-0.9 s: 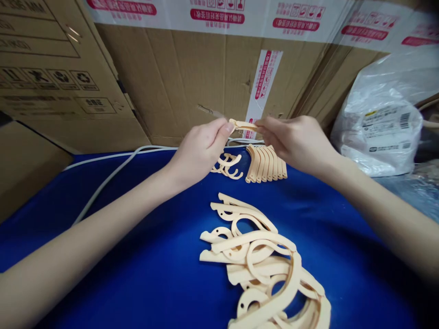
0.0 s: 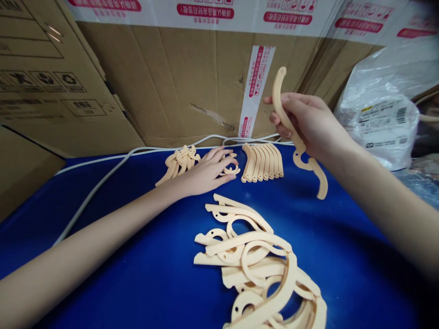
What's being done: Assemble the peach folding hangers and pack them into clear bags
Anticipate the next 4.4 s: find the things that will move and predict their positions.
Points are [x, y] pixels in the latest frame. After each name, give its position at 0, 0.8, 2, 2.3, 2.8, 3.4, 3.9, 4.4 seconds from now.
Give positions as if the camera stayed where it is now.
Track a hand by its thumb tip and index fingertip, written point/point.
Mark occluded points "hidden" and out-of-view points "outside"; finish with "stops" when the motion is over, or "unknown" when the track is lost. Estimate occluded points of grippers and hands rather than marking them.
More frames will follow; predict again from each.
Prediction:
peach plain curved hanger arm: [280, 108] [288, 105] [246, 127] [238, 135] [274, 120] [274, 162] [272, 156] [272, 156]
peach hanger arm with ring joint: [317, 174] [311, 184] [205, 155] [215, 151] [180, 146] [188, 164] [192, 163] [192, 163]
left hand: [234, 176]/[236, 166] [197, 163]/[202, 162] [221, 147]/[227, 142] [225, 137]/[226, 153] [192, 142]/[193, 150] [201, 174]/[200, 157] [206, 172]/[203, 153] [224, 183]/[224, 157]
right hand: [278, 100]/[265, 105] [285, 97]/[278, 97] [249, 138]/[249, 132] [236, 144]/[244, 150] [263, 111]/[263, 121] [271, 162]/[260, 162] [264, 166]/[254, 162] [262, 166]/[253, 161]

